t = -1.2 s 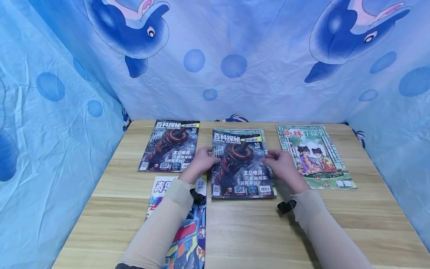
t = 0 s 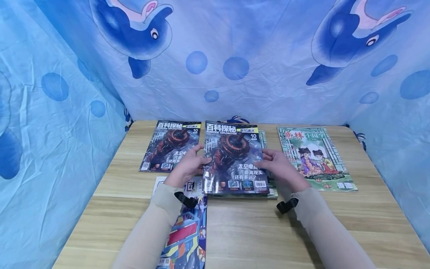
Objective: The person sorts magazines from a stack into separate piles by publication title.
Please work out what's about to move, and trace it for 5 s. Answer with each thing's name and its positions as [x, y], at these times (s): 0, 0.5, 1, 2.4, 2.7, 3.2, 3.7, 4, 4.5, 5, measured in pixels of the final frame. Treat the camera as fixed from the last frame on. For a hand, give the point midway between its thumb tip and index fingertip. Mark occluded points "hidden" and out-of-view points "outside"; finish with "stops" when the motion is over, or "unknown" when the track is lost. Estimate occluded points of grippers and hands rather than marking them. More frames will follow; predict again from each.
dark science magazine: [234, 158] [216, 155] [196, 151] [181, 146] stops
left hand: [204, 152] [188, 149] [167, 147] [154, 147] [153, 148] [159, 138] [186, 140] [198, 145] [199, 151] [203, 155]
right hand: [255, 156] [237, 151] [216, 146] [197, 144] [195, 146] [201, 140] [220, 138] [239, 142] [268, 154] [271, 159]

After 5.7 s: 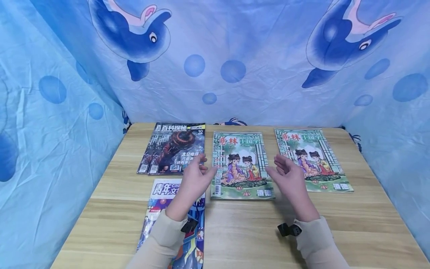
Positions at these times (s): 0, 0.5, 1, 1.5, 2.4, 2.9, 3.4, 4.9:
green illustrated magazine: [241, 164] [241, 164] [241, 164] [241, 164] [241, 164] [241, 164] [242, 163] [305, 159]
left hand: [206, 160] [209, 160] [209, 156] [210, 155] [212, 161] [214, 159] [213, 158] [275, 153]
right hand: [269, 161] [269, 162] [268, 160] [264, 158] [262, 159] [264, 160] [263, 161] [325, 158]

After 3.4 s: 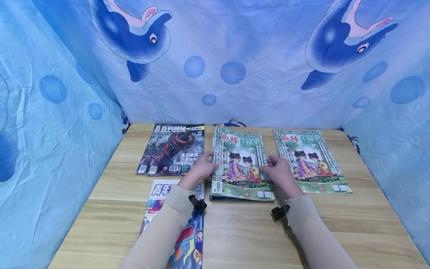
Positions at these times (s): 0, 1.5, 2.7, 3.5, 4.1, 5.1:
green illustrated magazine: [241, 164] [304, 160] [314, 160] stops
left hand: [212, 159] [275, 154] [288, 168] [289, 169] [281, 151] [230, 145]
right hand: [263, 162] [324, 159] [334, 158] [337, 161] [329, 144] [292, 142]

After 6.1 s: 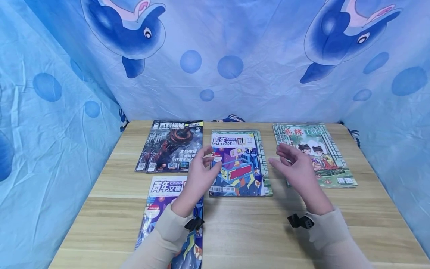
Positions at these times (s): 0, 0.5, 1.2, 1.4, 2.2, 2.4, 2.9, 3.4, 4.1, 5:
right hand: [272, 151] [268, 154] [260, 154] [258, 154] [255, 156] [254, 155] [255, 155] [255, 156] [255, 158] [254, 168]

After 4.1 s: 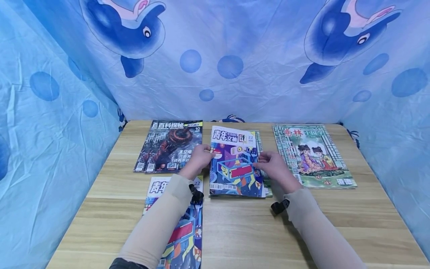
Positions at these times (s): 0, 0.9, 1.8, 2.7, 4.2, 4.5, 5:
purple cartoon magazine: [236, 162] [234, 165] [210, 189] [179, 221] stops
left hand: [210, 152] [207, 154] [183, 171] [155, 201] [152, 190] [173, 168] [205, 156]
right hand: [255, 159] [253, 169] [233, 195] [201, 229] [207, 214] [215, 197] [239, 170]

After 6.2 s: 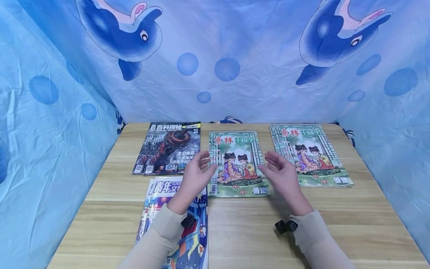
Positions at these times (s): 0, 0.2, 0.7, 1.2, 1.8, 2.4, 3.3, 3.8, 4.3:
green illustrated magazine: [236, 164] [236, 164] [236, 164] [236, 164] [237, 164] [237, 164] [240, 162] [240, 158] [245, 156]
left hand: [209, 158] [209, 156] [206, 152] [205, 153] [206, 154] [210, 156] [214, 156] [213, 151] [216, 151]

